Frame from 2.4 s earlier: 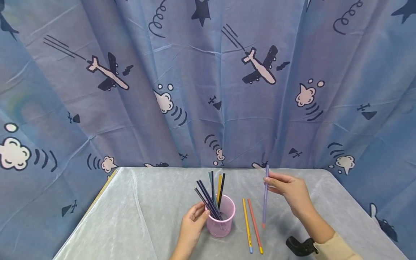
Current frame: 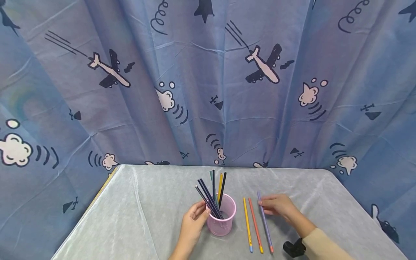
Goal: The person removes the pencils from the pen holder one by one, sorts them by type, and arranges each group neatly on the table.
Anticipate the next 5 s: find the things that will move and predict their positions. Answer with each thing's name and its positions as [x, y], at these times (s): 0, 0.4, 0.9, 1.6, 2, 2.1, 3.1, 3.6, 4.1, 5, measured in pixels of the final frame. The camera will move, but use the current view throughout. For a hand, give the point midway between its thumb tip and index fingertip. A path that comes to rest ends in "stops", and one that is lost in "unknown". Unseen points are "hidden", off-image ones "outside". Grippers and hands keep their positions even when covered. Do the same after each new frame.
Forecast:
right hand: [266, 202] [265, 204] [264, 205] [264, 203] [259, 195] [257, 195] [238, 185] [234, 182] [231, 182] [238, 177]

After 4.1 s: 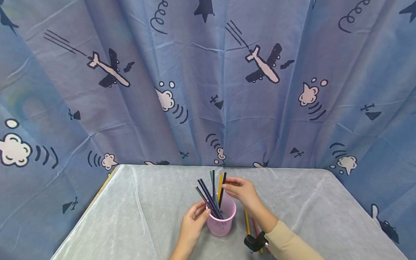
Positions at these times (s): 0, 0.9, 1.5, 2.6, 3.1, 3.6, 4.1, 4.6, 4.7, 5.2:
black pencil: [222, 192] [227, 192] [235, 185] [246, 181] [261, 181] [270, 189] [276, 198] [275, 207] [274, 209] [271, 216]
right hand: [231, 182] [238, 177] [246, 173] [257, 166] [273, 166] [281, 170] [282, 177] [278, 186] [277, 188] [273, 195]

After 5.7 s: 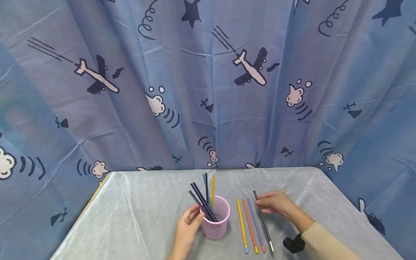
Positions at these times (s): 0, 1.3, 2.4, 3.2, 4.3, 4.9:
right hand: [264, 201] [263, 206] [247, 189] [226, 184] [221, 183] [226, 176]

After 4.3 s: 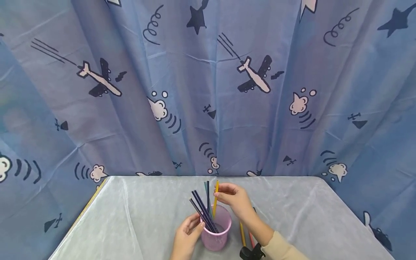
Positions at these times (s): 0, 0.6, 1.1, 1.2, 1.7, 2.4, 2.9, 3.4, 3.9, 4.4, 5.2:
yellow pencil: [215, 200] [221, 198] [226, 197] [228, 197] [239, 197] [261, 201] [270, 211] [275, 222] [275, 227] [273, 230] [269, 233]
right hand: [222, 191] [228, 184] [233, 183] [235, 183] [249, 181] [270, 182] [275, 189] [277, 199] [277, 204] [273, 209] [269, 215]

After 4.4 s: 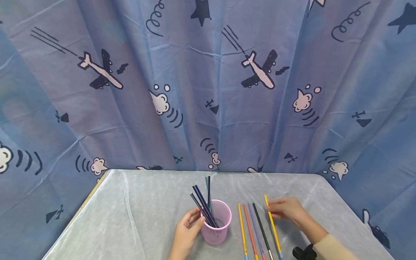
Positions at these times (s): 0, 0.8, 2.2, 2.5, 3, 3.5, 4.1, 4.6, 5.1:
left hand: [209, 212] [209, 212] [209, 212] [209, 212] [209, 212] [209, 212] [208, 211] [203, 203] [206, 200]
right hand: [273, 206] [269, 212] [249, 198] [242, 199] [236, 203] [235, 205] stops

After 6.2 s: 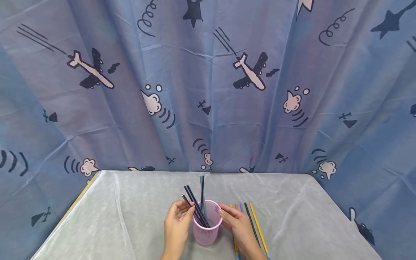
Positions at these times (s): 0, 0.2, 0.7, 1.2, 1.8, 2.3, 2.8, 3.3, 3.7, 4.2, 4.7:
navy striped pencil: [196, 212] [195, 210] [189, 200] [183, 189] [171, 184] [170, 198] [172, 213] [172, 224] [174, 228] [172, 229] [172, 231]
left hand: [199, 203] [199, 201] [193, 189] [185, 175] [174, 168] [176, 179] [182, 194] [185, 206] [185, 210] [184, 213] [184, 216]

